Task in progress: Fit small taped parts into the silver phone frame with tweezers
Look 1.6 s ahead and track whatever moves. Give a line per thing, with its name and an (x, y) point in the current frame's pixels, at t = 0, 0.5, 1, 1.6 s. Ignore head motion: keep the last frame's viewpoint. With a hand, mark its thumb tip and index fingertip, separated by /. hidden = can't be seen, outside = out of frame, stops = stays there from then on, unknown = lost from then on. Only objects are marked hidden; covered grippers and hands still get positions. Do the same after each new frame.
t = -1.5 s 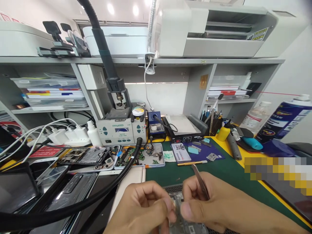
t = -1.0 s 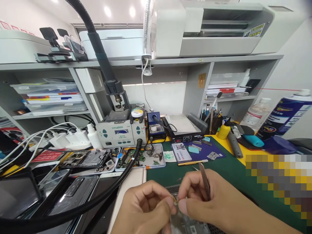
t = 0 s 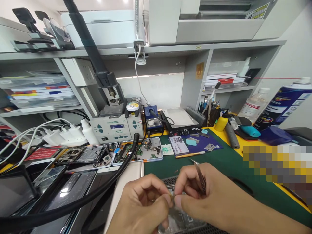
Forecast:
left hand: (172, 199)/(170, 203) (177, 194)/(172, 199) (176, 201)/(171, 204) (174, 202)/(171, 205)

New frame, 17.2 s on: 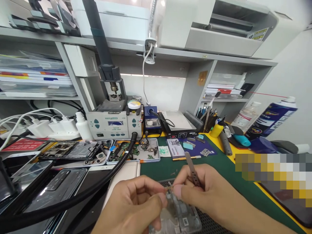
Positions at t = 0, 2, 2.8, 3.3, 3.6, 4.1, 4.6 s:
metal tweezers: (193, 171) (194, 167) (187, 171) (191, 179) (191, 183) (201, 175) (196, 163)
small taped flex part: (169, 189) (162, 188) (171, 188) hidden hidden hidden (157, 174)
left hand: (167, 189)/(166, 196) (158, 189)/(162, 192) (169, 184)/(172, 193) (189, 196)/(180, 209) (186, 206)/(180, 218) (188, 203)/(182, 216) (157, 172)/(153, 185)
right hand: (172, 186)/(181, 198) (189, 174)/(191, 183) (185, 185)/(184, 191) (196, 206)/(192, 209) (200, 213)/(195, 214) (201, 205)/(199, 200) (191, 162)/(199, 177)

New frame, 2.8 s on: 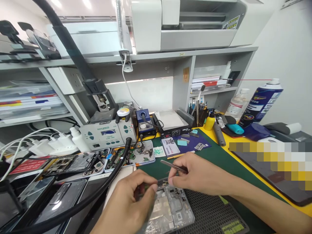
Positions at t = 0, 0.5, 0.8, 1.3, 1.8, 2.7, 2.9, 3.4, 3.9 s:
metal tweezers: (175, 168) (177, 175) (177, 179) (183, 170) (184, 159) (175, 162) (175, 162) (175, 161) (173, 159)
small taped flex part: (160, 186) hidden hidden hidden (145, 175) (149, 185) stops
left hand: (158, 182)/(162, 190) (172, 192)/(167, 204) (172, 200)/(168, 213) (170, 198)/(166, 210) (144, 173)/(143, 186) (150, 180)/(149, 192) stops
right hand: (174, 182)/(174, 187) (181, 200)/(178, 203) (184, 206)/(181, 207) (181, 198)/(184, 194) (178, 159)/(189, 172) (164, 174)/(166, 176) (163, 174)/(165, 176) (163, 175)/(165, 176) (165, 164)/(166, 172)

